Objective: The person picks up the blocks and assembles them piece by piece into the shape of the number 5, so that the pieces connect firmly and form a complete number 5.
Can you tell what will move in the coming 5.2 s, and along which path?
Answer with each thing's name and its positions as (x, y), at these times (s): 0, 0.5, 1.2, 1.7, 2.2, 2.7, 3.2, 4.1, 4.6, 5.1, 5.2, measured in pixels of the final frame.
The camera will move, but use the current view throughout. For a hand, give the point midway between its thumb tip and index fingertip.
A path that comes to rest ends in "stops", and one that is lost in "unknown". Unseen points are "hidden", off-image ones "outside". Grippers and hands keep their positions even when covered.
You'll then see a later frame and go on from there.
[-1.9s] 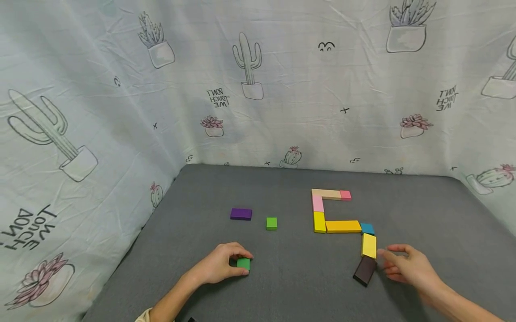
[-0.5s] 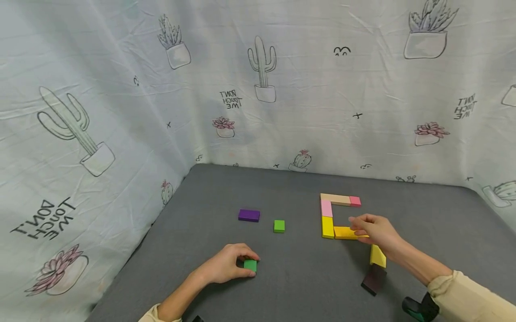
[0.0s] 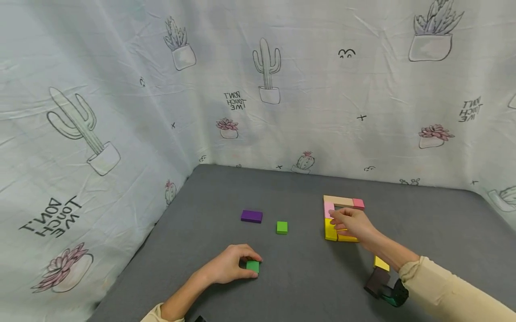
purple rectangular block: (252, 216) (252, 216) (252, 216) (252, 216) (252, 216) (252, 216) (249, 215) (251, 212) (275, 205) (297, 206) (300, 207)
right hand: (330, 218) (309, 213) (292, 207) (278, 205) (264, 202) (251, 202) (245, 212) (246, 215) (270, 207) (292, 208) (295, 210)

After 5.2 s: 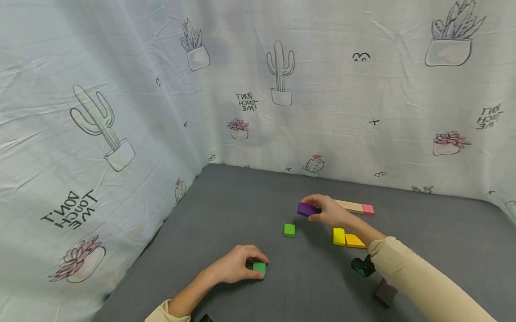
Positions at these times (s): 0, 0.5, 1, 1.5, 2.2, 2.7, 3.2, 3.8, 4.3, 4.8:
purple rectangular block: (309, 210) (320, 233) (331, 257) (346, 287) (360, 300) stops
right hand: (304, 212) (315, 236) (324, 261) (341, 293) (354, 306) (357, 306) (349, 279) (324, 234) (309, 218) (293, 220)

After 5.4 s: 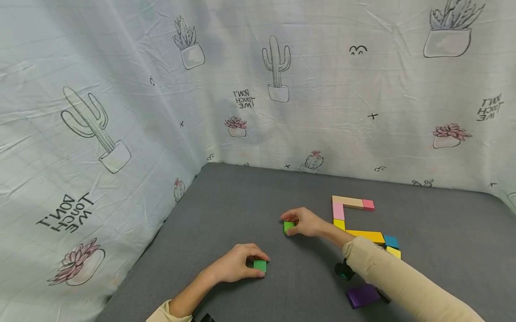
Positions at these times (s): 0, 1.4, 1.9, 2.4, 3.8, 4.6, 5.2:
lime green square block: (289, 227) (309, 227) (323, 259) (333, 281) (341, 293) stops
medium green square block: (260, 267) (260, 267) (260, 267) (260, 267) (292, 279) (324, 280) (325, 283)
left hand: (265, 272) (265, 272) (265, 272) (266, 271) (297, 286) (331, 289) (326, 251)
right hand: (282, 228) (302, 228) (315, 261) (325, 285) (336, 279) (375, 252) (388, 241)

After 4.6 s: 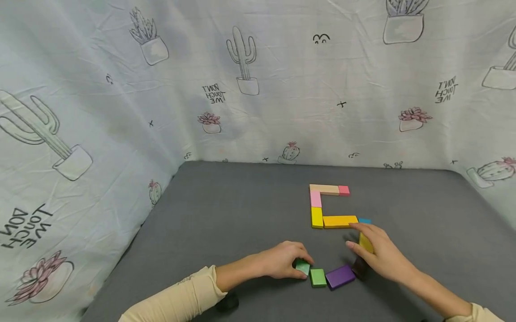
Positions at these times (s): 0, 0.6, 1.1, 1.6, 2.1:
left hand: (308, 275) (301, 240) (263, 182) (257, 139) unknown
right hand: (348, 236) (359, 225) (375, 178) (360, 126) unknown

